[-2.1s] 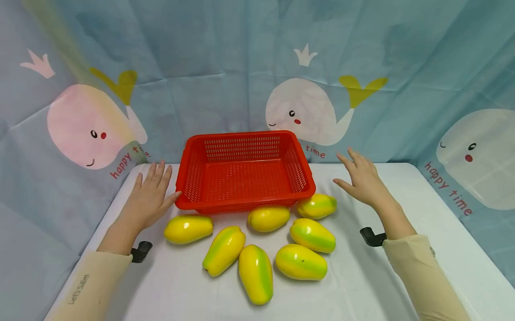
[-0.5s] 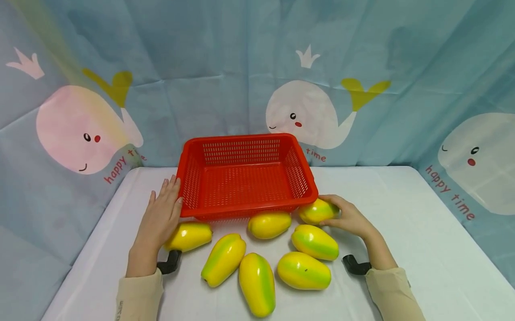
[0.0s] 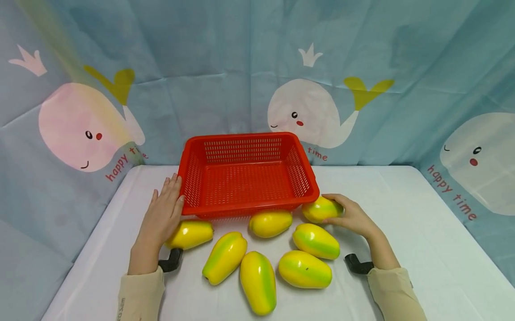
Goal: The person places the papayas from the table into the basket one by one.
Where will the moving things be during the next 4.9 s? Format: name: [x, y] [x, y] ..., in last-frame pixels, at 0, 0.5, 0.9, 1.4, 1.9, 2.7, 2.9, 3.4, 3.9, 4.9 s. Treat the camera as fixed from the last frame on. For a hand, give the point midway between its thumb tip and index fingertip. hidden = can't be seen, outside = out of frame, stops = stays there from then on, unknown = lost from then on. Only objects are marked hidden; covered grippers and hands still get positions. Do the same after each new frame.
yellow-green papaya: [323, 210] [331, 206] [342, 200] [343, 195] [341, 191] [333, 176] [321, 173] [294, 164] [262, 160] [251, 181]
right hand: [319, 209] [327, 206] [339, 200] [340, 195] [340, 191] [331, 176] [318, 173] [291, 163] [258, 159] [246, 180]

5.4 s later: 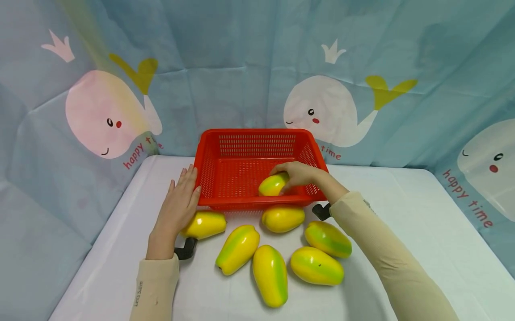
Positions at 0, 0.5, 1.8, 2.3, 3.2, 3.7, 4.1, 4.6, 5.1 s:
yellow-green papaya: [274, 185] [275, 186] [285, 187] stops
right hand: [269, 186] [270, 187] [286, 173] [307, 184] [330, 221] [327, 230] [326, 232] [320, 234] [318, 234]

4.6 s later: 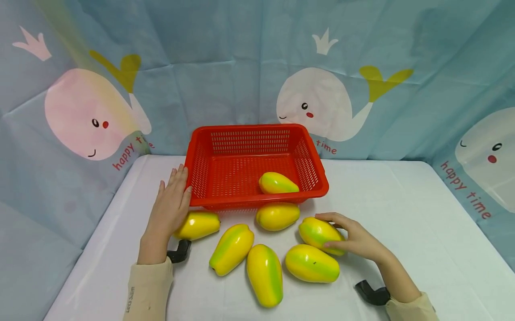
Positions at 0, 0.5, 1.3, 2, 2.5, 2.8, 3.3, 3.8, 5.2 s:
yellow-green papaya: [322, 235] [321, 233] [321, 233] [323, 232] [323, 233] [322, 232] [321, 228] [320, 223] [289, 186]
right hand: [315, 232] [314, 232] [314, 232] [315, 231] [315, 231] [315, 230] [314, 227] [311, 223] [281, 186]

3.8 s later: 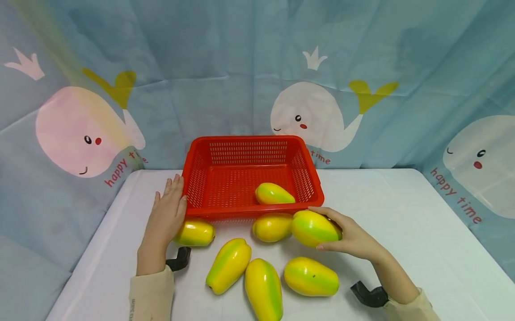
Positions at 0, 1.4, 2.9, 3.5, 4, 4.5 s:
yellow-green papaya: [316, 230] [285, 194] [230, 160] [225, 173] [227, 192] [231, 195]
right hand: [308, 230] [277, 194] [222, 161] [218, 175] [221, 196] [223, 196]

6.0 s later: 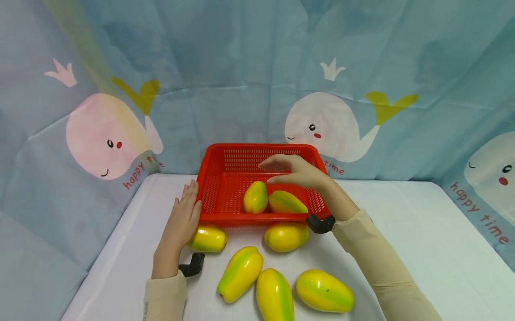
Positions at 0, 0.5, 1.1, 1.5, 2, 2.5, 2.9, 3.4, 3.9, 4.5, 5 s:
right hand: [259, 176] [280, 189] [294, 213] [300, 230] [308, 248] [312, 266] [311, 276] [308, 280] [306, 287] stops

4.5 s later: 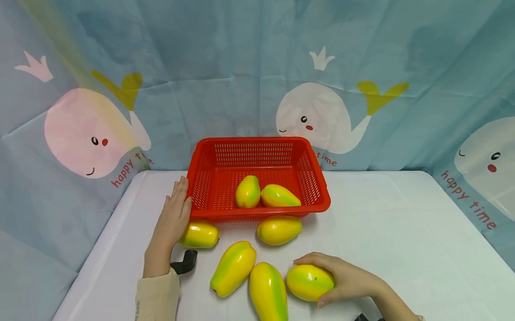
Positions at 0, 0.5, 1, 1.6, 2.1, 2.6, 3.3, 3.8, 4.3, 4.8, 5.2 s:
yellow-green papaya with a dark spot: [311, 283] [311, 282] [311, 280] [312, 276] [311, 261] [312, 246] [309, 230] [304, 220] [295, 210] [287, 194] [284, 183]
right hand: [300, 285] [300, 283] [300, 281] [301, 277] [301, 264] [302, 248] [298, 230] [295, 220] [286, 210] [278, 194] [275, 179]

